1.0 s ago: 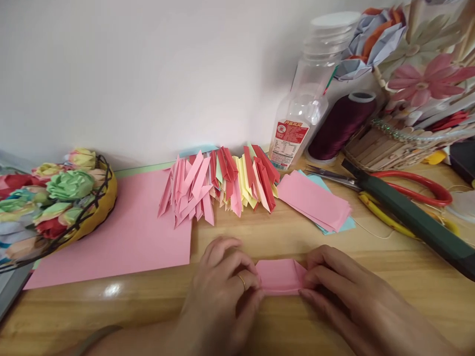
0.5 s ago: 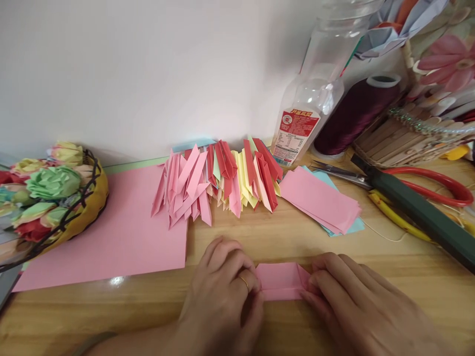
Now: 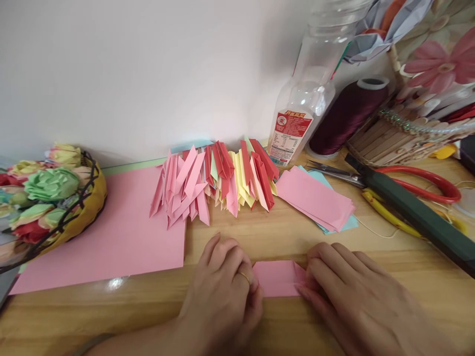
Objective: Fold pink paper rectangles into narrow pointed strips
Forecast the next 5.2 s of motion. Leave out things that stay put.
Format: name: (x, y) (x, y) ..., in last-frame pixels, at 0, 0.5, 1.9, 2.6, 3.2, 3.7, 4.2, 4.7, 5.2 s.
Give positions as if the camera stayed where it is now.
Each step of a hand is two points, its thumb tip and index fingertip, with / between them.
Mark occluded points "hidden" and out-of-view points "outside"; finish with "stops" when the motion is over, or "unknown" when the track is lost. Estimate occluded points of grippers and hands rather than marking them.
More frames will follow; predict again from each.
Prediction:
pink paper folded into a strip: (278, 278) (278, 279) (278, 254) (274, 289) (273, 270) (273, 266) (273, 266) (270, 266) (267, 259)
left hand: (256, 278)/(254, 290) (262, 285)/(270, 298) (256, 282)/(258, 261) (262, 294)/(265, 289) (251, 271)/(250, 276) (251, 268)/(253, 270) (254, 274)/(268, 266) (264, 302)/(271, 265) (249, 299)/(267, 267)
right hand: (310, 279)/(313, 290) (329, 322)/(292, 305) (332, 305)/(289, 277) (312, 310)/(280, 284) (306, 284)/(294, 281) (301, 270)/(292, 274) (295, 265)/(293, 271) (293, 317)/(273, 272) (285, 321)/(270, 264)

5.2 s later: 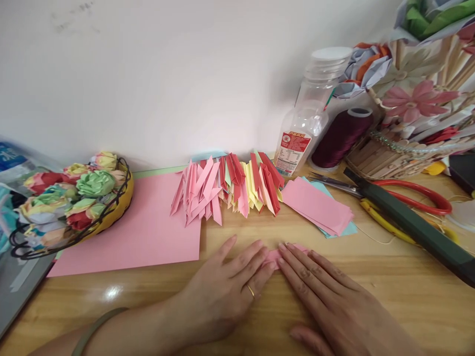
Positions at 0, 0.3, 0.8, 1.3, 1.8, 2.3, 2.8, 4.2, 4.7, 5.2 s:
pink paper folded into a strip: (274, 258) (274, 259) (284, 258) (279, 270) (273, 275) (273, 272) (276, 275) (289, 312) (289, 298) (263, 258)
left hand: (257, 294)/(274, 265) (257, 294)/(273, 265) (256, 289)/(270, 267) (262, 282)/(270, 277) (264, 274)/(259, 280) (255, 264)/(251, 270) (255, 266)/(260, 268) (281, 310)/(290, 308) (258, 291)/(257, 293) (235, 261)/(238, 262)
right hand: (290, 317)/(277, 262) (290, 320)/(277, 263) (327, 348)/(297, 263) (312, 294)/(287, 274) (295, 285)/(289, 288) (292, 267)/(289, 274) (299, 265)/(301, 270) (311, 317)/(298, 312) (329, 296)/(311, 297) (346, 260)/(339, 267)

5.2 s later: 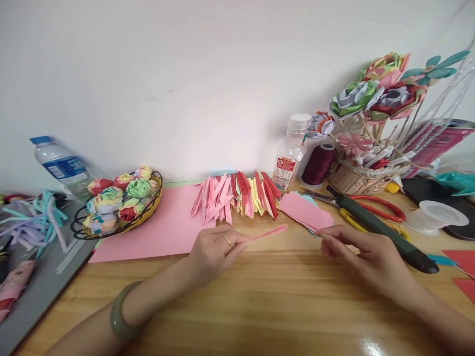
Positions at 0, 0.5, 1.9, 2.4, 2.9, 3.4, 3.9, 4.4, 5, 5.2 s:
pink paper folded into a strip: (266, 234) (224, 201) (220, 206) stops
pink paper rectangle: (306, 211) (306, 211) (315, 202) (313, 202) (318, 201) (324, 199) (278, 258) stops
left hand: (247, 238)/(248, 242) (228, 209)/(228, 210) (259, 259)/(257, 261) (260, 259)/(256, 261) (259, 260)/(255, 263) (260, 261)/(256, 263) (262, 266)/(260, 270) (261, 261)/(264, 267) (255, 259)/(256, 261) (255, 259)/(257, 262)
right hand: (321, 241)/(320, 251) (321, 226)/(314, 217) (332, 214)/(333, 204) (335, 216)/(330, 210) unknown

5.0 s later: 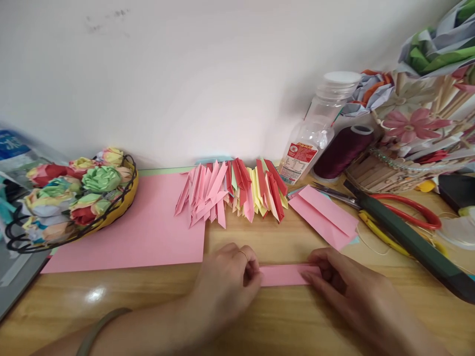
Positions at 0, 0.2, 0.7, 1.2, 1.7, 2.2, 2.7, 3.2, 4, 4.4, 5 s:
pink paper rectangle: (284, 275) (285, 274) (284, 274) (293, 271) (297, 275) (298, 278) (289, 278) (292, 283) (286, 288) (288, 287) (289, 286)
left hand: (252, 271)/(253, 274) (252, 270)/(254, 275) (251, 268)/(257, 275) (272, 286)/(293, 278) (268, 288)/(290, 284) (270, 304)/(286, 288) (264, 310)/(266, 284) (252, 302)/(257, 284) (265, 299)/(282, 287) (282, 311)/(278, 297) (267, 297)/(269, 304)
right hand: (305, 270)/(310, 268) (305, 268)/(310, 268) (307, 267)/(307, 272) (329, 313)/(293, 285) (344, 337)/(303, 300) (349, 349)/(300, 299) (341, 343)/(299, 289) (374, 332)/(328, 286) (302, 334)/(298, 327) (311, 328)/(289, 308) (291, 331)/(284, 326)

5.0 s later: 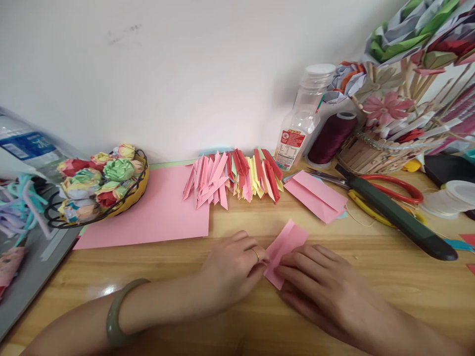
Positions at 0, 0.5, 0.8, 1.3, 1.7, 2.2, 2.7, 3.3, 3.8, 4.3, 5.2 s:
pink paper rectangle: (284, 251) (285, 249) (286, 248) (283, 251) (281, 253) (280, 253) (278, 254) (278, 254) (278, 252) (278, 252) (291, 306)
left hand: (265, 261)/(267, 267) (260, 262)/(266, 263) (262, 263)/(265, 267) (264, 287)/(271, 270) (255, 287)/(273, 275) (259, 290)/(275, 273) (254, 291)/(262, 284) (256, 291)/(262, 285) (259, 291)/(272, 277) (258, 290)/(270, 278) (259, 272)/(261, 271)
right hand: (284, 283)/(279, 282) (285, 273)/(274, 277) (284, 266)/(282, 277) (286, 265)/(286, 278) (283, 265)/(285, 279) (284, 265)/(288, 280) (285, 273)/(288, 284) (282, 269)/(286, 283) (280, 269)/(286, 283) (279, 268)/(284, 282) (285, 282)/(276, 282)

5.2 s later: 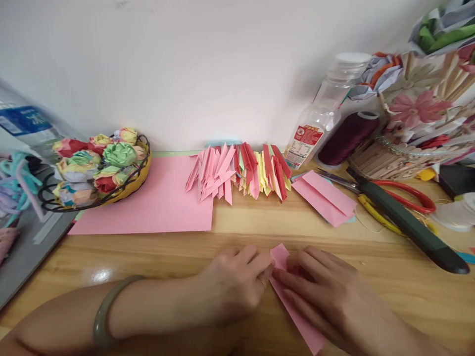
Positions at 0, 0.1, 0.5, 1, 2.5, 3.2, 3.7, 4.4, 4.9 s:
pink paper rectangle: (296, 310) (301, 299) (305, 294) (305, 292) (305, 293) (294, 250) (292, 250) stops
left hand: (262, 271)/(264, 271) (264, 271)/(268, 270) (268, 272)/(275, 264) (268, 267)/(279, 253) (271, 269)/(277, 257) (278, 281)/(283, 273) stops
right hand: (291, 285)/(280, 283) (299, 267)/(290, 272) (292, 249)/(290, 252) (295, 258)/(287, 259) (312, 270)/(301, 273) (307, 267)/(304, 279) (302, 272)/(300, 283) (298, 262)/(300, 275) (299, 264)/(300, 275)

